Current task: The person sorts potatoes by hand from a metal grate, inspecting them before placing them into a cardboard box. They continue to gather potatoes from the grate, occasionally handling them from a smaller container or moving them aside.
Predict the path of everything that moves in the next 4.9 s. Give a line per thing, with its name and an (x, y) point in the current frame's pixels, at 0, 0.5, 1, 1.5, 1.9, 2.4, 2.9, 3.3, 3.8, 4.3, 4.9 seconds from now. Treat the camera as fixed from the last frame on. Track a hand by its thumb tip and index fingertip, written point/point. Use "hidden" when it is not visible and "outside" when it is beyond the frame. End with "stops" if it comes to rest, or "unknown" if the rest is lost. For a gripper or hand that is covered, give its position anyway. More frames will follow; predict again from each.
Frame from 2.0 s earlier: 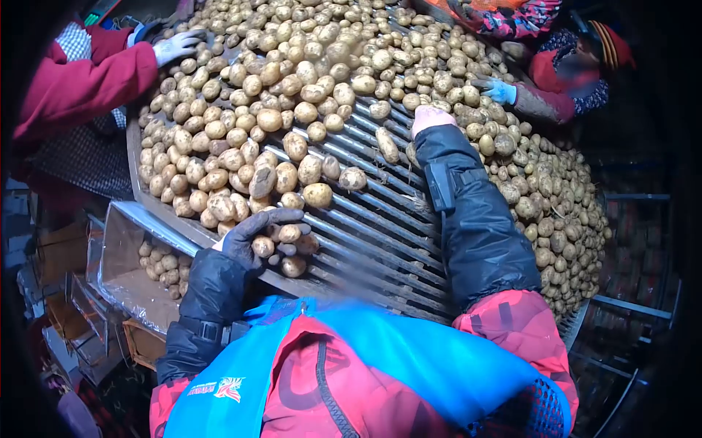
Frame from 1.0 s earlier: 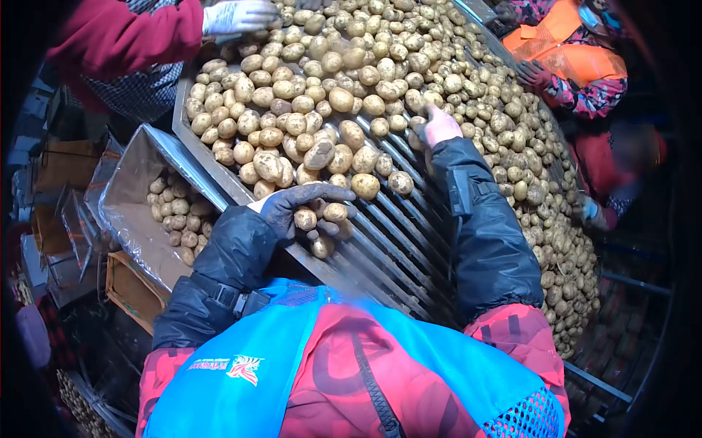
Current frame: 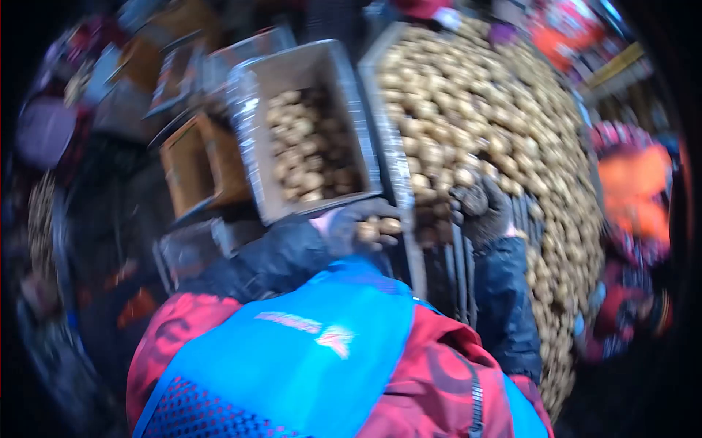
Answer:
handful of small potatoes: (376, 229) (366, 238) (357, 247) (402, 232) (423, 234) (453, 204) (460, 198) (457, 194) (456, 195) (451, 197) (456, 200)
dirty yellow potato: (469, 199) (177, 271) hidden hidden hidden hidden hidden hidden hidden hidden hidden
left hand: (382, 216)/(397, 213) (316, 245)/(338, 248) (355, 219)/(378, 226) (400, 185)/(425, 206) (428, 195)/(448, 224) (458, 169)/(475, 197) (469, 181)/(480, 202) (467, 175)/(478, 191) (462, 177)/(479, 195) (453, 167)/(472, 187) (460, 168)/(479, 191)
right hand: (488, 174)/(461, 172) (196, 255)/(196, 231) (445, 178)/(448, 168) (446, 193)/(453, 179) (480, 157)/(495, 146) (500, 123)/(504, 116) (479, 93)/(479, 91) (489, 171)/(486, 155) (480, 116)/(476, 107) (482, 198)/(486, 173) (490, 117)/(487, 118)

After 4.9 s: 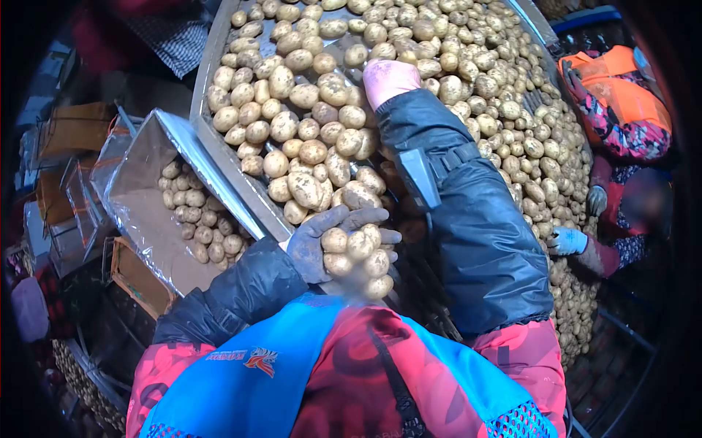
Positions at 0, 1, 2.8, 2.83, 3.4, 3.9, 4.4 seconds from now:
handful of small potatoes: (354, 251) (290, 287) (242, 333) (241, 324) (104, 269) hidden hidden
left hand: (342, 207)/(387, 214) (255, 260)/(301, 243) (237, 322)/(239, 299) (243, 314)/(238, 285) (110, 243)/(111, 236) (118, 178)/(108, 167) (366, 234)/(373, 194)
right hand: (378, 77)/(378, 78) (322, 180)/(318, 170) (235, 329)/(210, 310) (230, 324)/(204, 303) (106, 296)/(75, 279) (324, 270)/(320, 243) (432, 304)/(440, 294)

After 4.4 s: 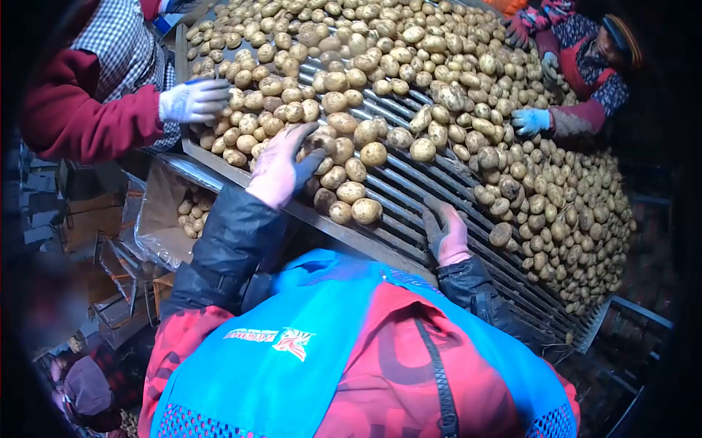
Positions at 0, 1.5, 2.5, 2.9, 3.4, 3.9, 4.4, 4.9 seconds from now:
small round potato: hidden hidden (294, 178) (292, 179) (298, 184) (289, 218) (281, 251) (274, 284)
large muddy potato: hidden hidden hidden (409, 90) (412, 92) (372, 182) (351, 214) (266, 246)
left hand: (318, 156)/(311, 127) (307, 86)/(307, 79) (280, 155)/(307, 160) (283, 155)/(308, 162) (293, 168)/(315, 153) (383, 203)/(388, 194) (365, 235)/(361, 238) (272, 261)/(286, 256)
right hand: (428, 214)/(430, 201) (426, 169)/(448, 146) (339, 66)/(362, 45) (325, 132)/(322, 98) (410, 97)/(408, 80) (389, 171)/(383, 153) (340, 183)/(332, 201) (284, 211)/(283, 211)

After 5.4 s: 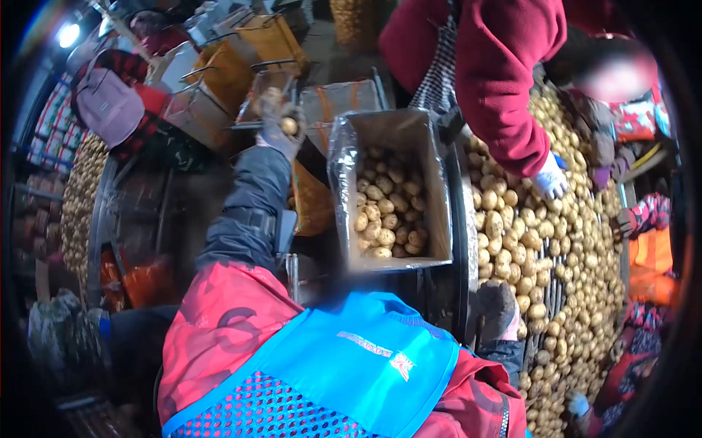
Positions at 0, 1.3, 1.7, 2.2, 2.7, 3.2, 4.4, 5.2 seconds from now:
small round potato: (288, 126) (482, 306) (453, 267) (434, 241) (480, 303) (438, 233) (478, 294) (419, 220)
pale oblong potato: hidden (500, 294) (472, 247) hidden hidden hidden hidden hidden
round yellow potato: hidden hidden hidden (529, 303) (526, 299) (450, 204) hidden hidden
left hand: (281, 102)/(292, 105) (512, 296)/(499, 307) (474, 231)/(479, 252) (449, 206)/(462, 223) (508, 290)/(502, 301) (442, 191)/(467, 212) (505, 271)/(501, 289) (411, 206)/(425, 207)
right hand: (483, 293)/(481, 291) (512, 293)/(508, 283) (489, 283)/(490, 272) (495, 319)/(500, 310) (513, 301)/(529, 289) (511, 294)/(513, 284) (530, 285)/(545, 270) (552, 289)/(554, 288)

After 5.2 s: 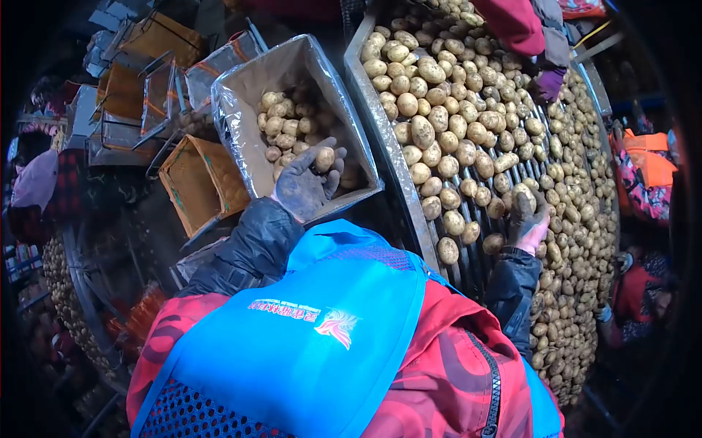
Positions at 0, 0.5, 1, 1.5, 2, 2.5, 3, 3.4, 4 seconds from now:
small round potato: (324, 159) (301, 184) (192, 69) hidden hidden hidden hidden hidden hidden
round yellow potato: (523, 198) (351, 162) hidden hidden hidden hidden hidden hidden hidden
left hand: (306, 147)/(328, 141) (289, 168)/(307, 171) (215, 90)/(234, 82) (437, 245)/(458, 230) (457, 211)/(481, 196) (477, 144)/(498, 120) (450, 191)/(469, 169) (452, 186)/(469, 166) (479, 151)/(492, 123)
right hand: (523, 192)/(526, 189) (425, 165)/(414, 147) (499, 237)/(498, 227) (464, 285)/(496, 279) (477, 209)/(495, 181) (569, 219)/(582, 216) (551, 179)/(568, 175) (480, 214)/(498, 190) (466, 249)/(477, 232)

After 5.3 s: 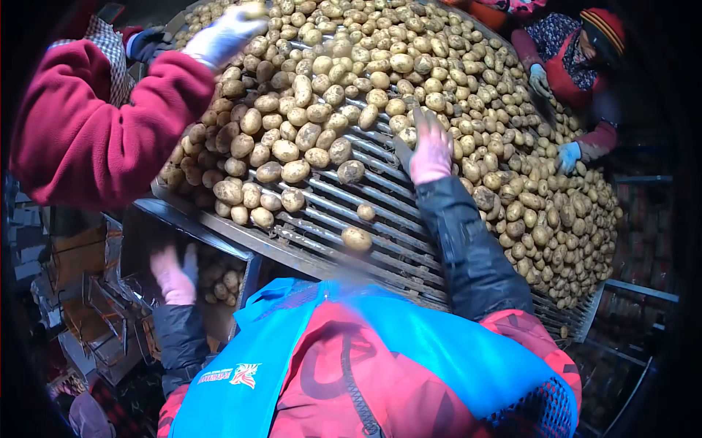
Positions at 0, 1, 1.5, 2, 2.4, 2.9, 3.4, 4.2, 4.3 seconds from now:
small reddish potato: hidden (326, 224) (310, 214) (308, 215) (311, 225) (228, 256) hidden hidden hidden
small oval potato: hidden hidden hidden (289, 247) (295, 249) (228, 270) (226, 312) (132, 338) (114, 339)
left hand: (188, 247)/(172, 228) (310, 206)/(329, 200) (288, 201)/(325, 198) (303, 208)/(327, 199) (308, 224)/(333, 213) (241, 269)/(226, 240) (209, 300)/(218, 282) (119, 337)/(121, 329) (104, 335)/(105, 329)
right hand: (395, 139)/(412, 114) (337, 179)/(335, 163) (350, 92)/(350, 88) (319, 176)/(316, 145) (283, 130)/(263, 102) (293, 150)/(283, 121) (294, 247)/(279, 224) (266, 257)/(244, 226) (266, 259)/(245, 226)

